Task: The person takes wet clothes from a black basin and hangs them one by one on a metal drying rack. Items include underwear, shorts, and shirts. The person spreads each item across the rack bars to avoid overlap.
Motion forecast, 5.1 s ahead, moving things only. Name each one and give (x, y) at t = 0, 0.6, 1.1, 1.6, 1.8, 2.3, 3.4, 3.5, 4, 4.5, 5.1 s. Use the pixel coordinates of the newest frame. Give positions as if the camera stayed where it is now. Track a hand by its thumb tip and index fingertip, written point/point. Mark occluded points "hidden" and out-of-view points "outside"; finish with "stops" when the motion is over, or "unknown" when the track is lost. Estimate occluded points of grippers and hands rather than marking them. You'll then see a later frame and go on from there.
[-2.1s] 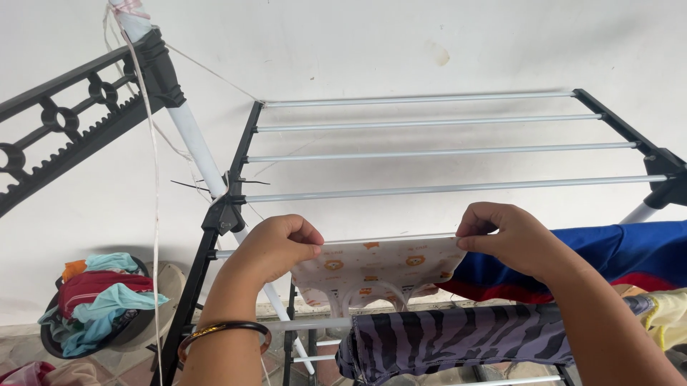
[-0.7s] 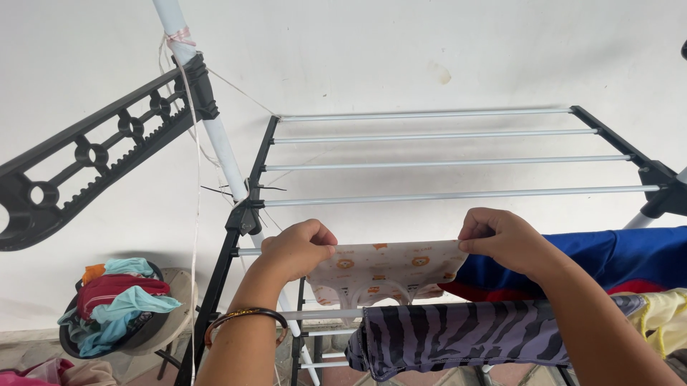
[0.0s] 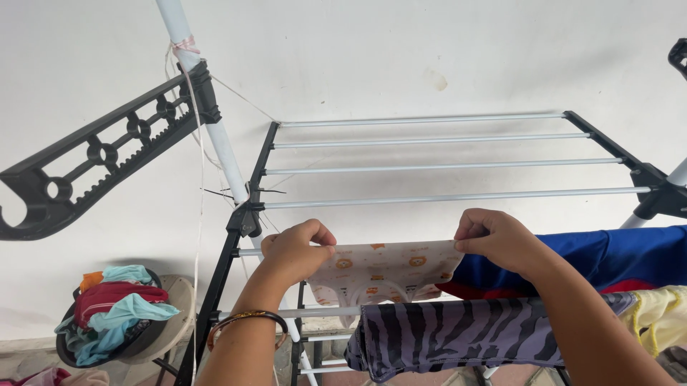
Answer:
red basketball shorts: (113, 297) (113, 297) (113, 297) (113, 297) (113, 297) (113, 297) (125, 303) (113, 299) outside outside outside
light blue undershirt: (133, 312) (133, 312) (133, 312) (133, 312) (133, 312) (133, 312) (140, 318) (124, 312) outside outside hidden
left hand: (326, 253)/(330, 250) (343, 254)/(331, 253) (309, 281)/(303, 264) outside/(105, 362) outside outside outside outside outside outside unknown
right hand: (460, 248)/(458, 244) (460, 246)/(458, 244) (456, 251)/(444, 236) (298, 335)/(291, 318) (138, 381)/(117, 364) outside (153, 307)/(161, 305) (140, 295)/(146, 292) outside outside outside

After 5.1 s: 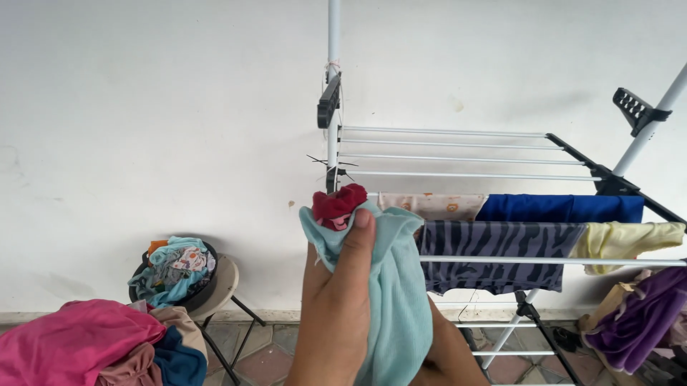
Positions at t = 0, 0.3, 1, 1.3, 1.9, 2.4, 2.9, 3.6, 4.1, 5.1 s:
red basketball shorts: (339, 204) (427, 324) (525, 116) (503, 100) (451, 149) (440, 144) (420, 160) (415, 199) (429, 199) (386, 202)
light blue undershirt: (389, 289) (471, 266) (464, 64) (455, 80) (397, 162) (411, 154) (377, 159) (385, 177) (388, 158) (478, 126)
left hand: (356, 216)/(378, 221) (360, 177)/(366, 171) (462, 12)/outside (404, 65)/(425, 37) (370, 137)/(369, 139) (391, 133)/(373, 137) (357, 135)/(340, 134) (367, 162)/(366, 165) (371, 146)/(368, 149) (476, 102)/(466, 108)
right hand: (384, 361)/(387, 282) (506, 276)/(474, 238) (540, 87)/(531, 43) (536, 45)/(531, 38) (488, 105)/(490, 110) (486, 99)/(483, 104) (467, 119)/(466, 123) (447, 183)/(440, 182) (398, 183)/(392, 177) (476, 129)/(482, 127)

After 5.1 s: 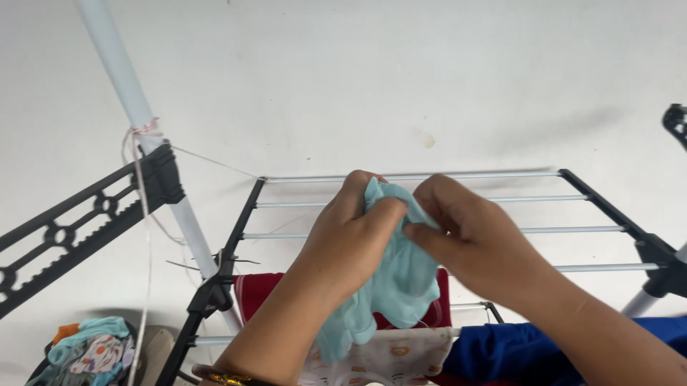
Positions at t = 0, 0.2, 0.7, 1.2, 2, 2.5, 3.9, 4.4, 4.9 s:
light blue undershirt: (392, 273) (453, 256) (560, 229) (558, 232) (550, 248) (518, 293) outside stops
left hand: (396, 204)/(394, 197) (419, 176)/(430, 200) (486, 174)/(477, 177) (487, 189)/(484, 191) (478, 210)/(467, 219) (464, 278)/(463, 273) outside outside outside
right hand: (416, 234)/(425, 231) (524, 213)/(511, 208) outside/(646, 152) (673, 180)/(635, 169) (636, 207)/(604, 191) (540, 287)/(529, 270) (273, 362)/(279, 363) outside outside

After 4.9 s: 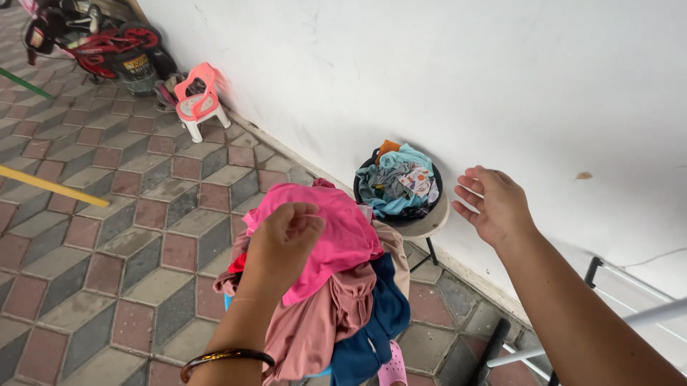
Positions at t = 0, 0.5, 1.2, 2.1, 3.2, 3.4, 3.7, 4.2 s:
white undershirt with multicolored print: (416, 180) (416, 180) (413, 177) (358, 180) hidden hidden hidden hidden
gray shirt with green trim: (395, 186) (395, 186) (400, 166) (396, 244) hidden hidden hidden hidden
left hand: (323, 227)/(321, 215) (387, 173)/(381, 174) (376, 185)/(376, 185) (336, 172)/(370, 166) unknown
right hand: (477, 170)/(470, 174) (421, 175)/(422, 173) (411, 167)/(413, 165) (465, 284)/(449, 234) unknown

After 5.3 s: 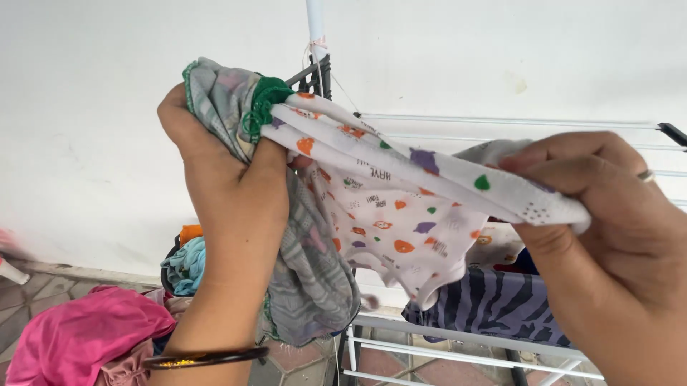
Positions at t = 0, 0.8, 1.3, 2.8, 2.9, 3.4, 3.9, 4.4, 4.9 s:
white undershirt with multicolored print: (397, 204) (396, 251) (383, 288) hidden hidden (376, 288) stops
gray shirt with green trim: (284, 214) (338, 236) (345, 279) (407, 359) (429, 376) (451, 364) (437, 302) (433, 377) (431, 358)
left hand: (273, 127)/(213, 82) (353, 231)/(350, 183) (342, 237)/(350, 203) (344, 339)/(347, 310) (328, 337)/(330, 296) (291, 313)/(295, 249) (353, 308)/(348, 281) (346, 326)/(346, 322) (326, 332)/(306, 321)
right hand: (522, 207)/(513, 198) (464, 198)/(454, 196) (406, 283)/(407, 270) (473, 367)/(490, 330) (516, 366)/(527, 341) (634, 340)/(638, 324) (527, 328)/(536, 293) (491, 361)/(502, 328) (551, 378)/(577, 383)

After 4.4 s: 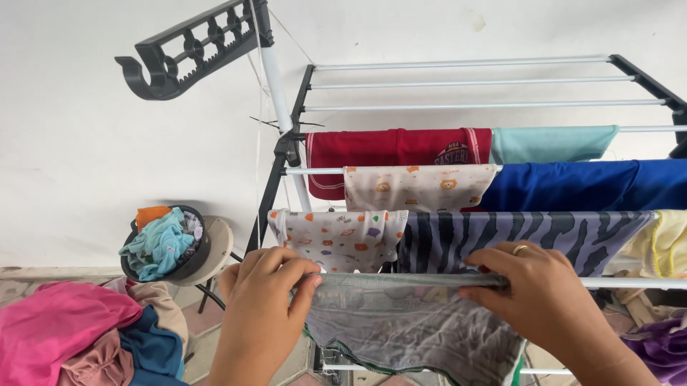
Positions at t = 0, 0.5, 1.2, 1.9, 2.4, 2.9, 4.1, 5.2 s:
gray shirt with green trim: (408, 320) (406, 302) (419, 312) (463, 311) (608, 308) (615, 318) hidden hidden
left hand: (316, 283)/(317, 279) (297, 292)/(275, 283) (297, 314)/(286, 299) (339, 291)/(340, 300) (473, 298)/(473, 299) (465, 303)/(464, 309) outside (69, 266)/(82, 265)
right hand: (463, 296)/(472, 264) (519, 304)/(542, 305) (561, 313)/(560, 292) (624, 301)/(626, 290) outside outside (111, 245)/(114, 254) (161, 251)/(173, 245)

